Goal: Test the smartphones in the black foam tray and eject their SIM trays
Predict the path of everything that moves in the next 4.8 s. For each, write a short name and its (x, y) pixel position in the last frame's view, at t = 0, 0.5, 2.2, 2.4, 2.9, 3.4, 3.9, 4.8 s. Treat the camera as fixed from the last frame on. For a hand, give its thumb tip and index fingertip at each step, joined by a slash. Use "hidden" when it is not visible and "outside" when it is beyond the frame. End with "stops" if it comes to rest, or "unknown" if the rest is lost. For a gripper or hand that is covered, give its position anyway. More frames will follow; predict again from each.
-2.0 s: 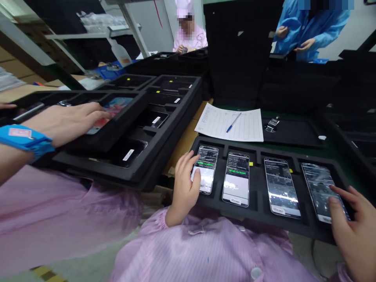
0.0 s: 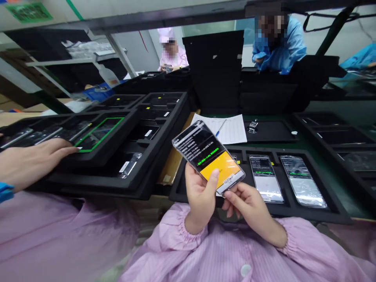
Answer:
smartphone in plastic film: (208, 157) (202, 168) stops
smartphone in plastic film: (234, 157) (234, 157) (232, 171) (231, 157) (230, 172) stops
smartphone in plastic film: (266, 179) (266, 179) (266, 179) (266, 179) (272, 172) (278, 160) (265, 164) (266, 177)
smartphone in plastic film: (303, 181) (303, 181) (303, 181) (303, 181) (303, 181) (303, 181) (303, 181) (308, 172)
small metal test plug: hidden (263, 178) (312, 176) (313, 180) (320, 183) (323, 197) (325, 210) (360, 219)
left hand: (218, 168)/(205, 158) (202, 167)/(202, 155) (233, 174)/(231, 155) (244, 178)/(239, 153) (279, 179)/(264, 158) (283, 170)/(274, 154) (264, 168)/(257, 152) (316, 179)/(300, 160)
right hand: (222, 191)/(225, 201) (263, 181)/(260, 186) (309, 179)/(305, 187) (313, 183)/(308, 190) (321, 188)/(317, 198) (281, 194)/(282, 206) (324, 194)/(320, 204) (363, 217)/(369, 226)

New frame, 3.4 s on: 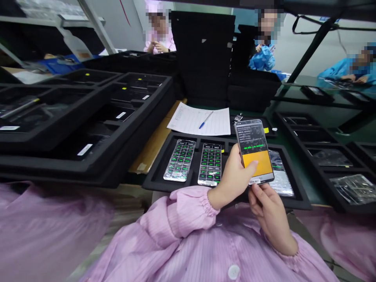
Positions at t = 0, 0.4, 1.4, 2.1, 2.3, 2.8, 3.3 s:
smartphone in plastic film: (254, 151) (244, 156) (244, 169) stops
smartphone in plastic film: (279, 172) (279, 172) (283, 167) (302, 161) (280, 162) (274, 168) (277, 174)
small metal test plug: (290, 186) (291, 198) (318, 206) hidden hidden hidden hidden
left hand: (259, 161)/(252, 146) (243, 161)/(238, 145) (288, 172)/(276, 155) (303, 173)/(284, 149) (288, 168)/(272, 154) (305, 187)/(282, 152) (140, 158)/(133, 147)
right hand: (254, 184)/(255, 196) (291, 184)/(288, 193) (321, 204)/(324, 212) unknown

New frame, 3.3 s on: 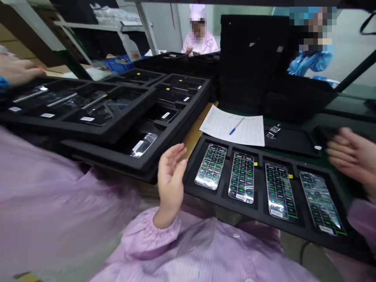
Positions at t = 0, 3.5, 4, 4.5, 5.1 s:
left hand: (184, 160)/(178, 148) (199, 167)/(192, 154) (191, 168)/(193, 150) (195, 163)/(195, 152) (239, 184)/(237, 168)

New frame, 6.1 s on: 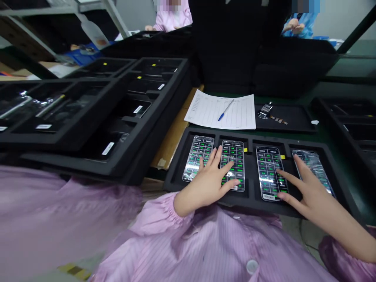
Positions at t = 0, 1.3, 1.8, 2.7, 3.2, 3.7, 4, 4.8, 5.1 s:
left hand: (238, 181)/(233, 163) (209, 153)/(186, 132) (207, 152)/(185, 132) (205, 152)/(186, 132) (207, 149)/(186, 131) (206, 149)/(185, 131) (195, 141)/(180, 130) (189, 148)/(188, 135) (204, 138)/(202, 133)
right hand: (278, 192)/(276, 172) (371, 187)/(355, 168) (324, 165)/(318, 164) (332, 178)/(319, 176) (332, 176)/(316, 174) (331, 177)/(317, 176) (294, 174)/(303, 161) (255, 165)/(287, 152) (255, 163)/(286, 150)

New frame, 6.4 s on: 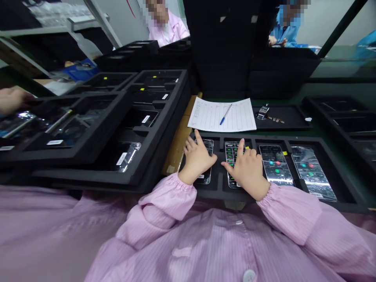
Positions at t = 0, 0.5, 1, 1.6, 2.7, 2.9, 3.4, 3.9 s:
left hand: (212, 155)/(194, 131) (211, 155)/(195, 132) (211, 153)/(195, 129) (210, 154)/(196, 130) (199, 166)/(205, 156) (201, 168)/(206, 157) (205, 175)/(210, 162) (204, 170)/(208, 155)
right hand: (223, 162)/(244, 140) (224, 161)/(244, 140) (221, 161)/(242, 138) (223, 161)/(244, 139) (253, 165)/(242, 158) (261, 167)/(247, 160) (286, 170)/(272, 161) (333, 173)/(318, 163)

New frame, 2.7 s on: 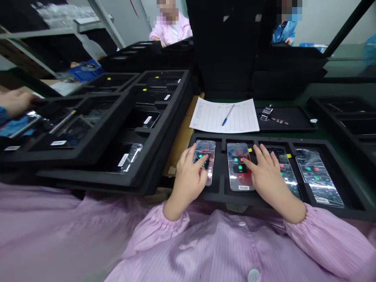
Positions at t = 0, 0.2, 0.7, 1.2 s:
left hand: (200, 168)/(207, 158) (202, 169)/(207, 158) (206, 177)/(211, 164) (205, 171)/(210, 157)
right hand: (255, 167)/(244, 159) (264, 169)/(250, 162) (290, 174)/(275, 163) (339, 177)/(323, 167)

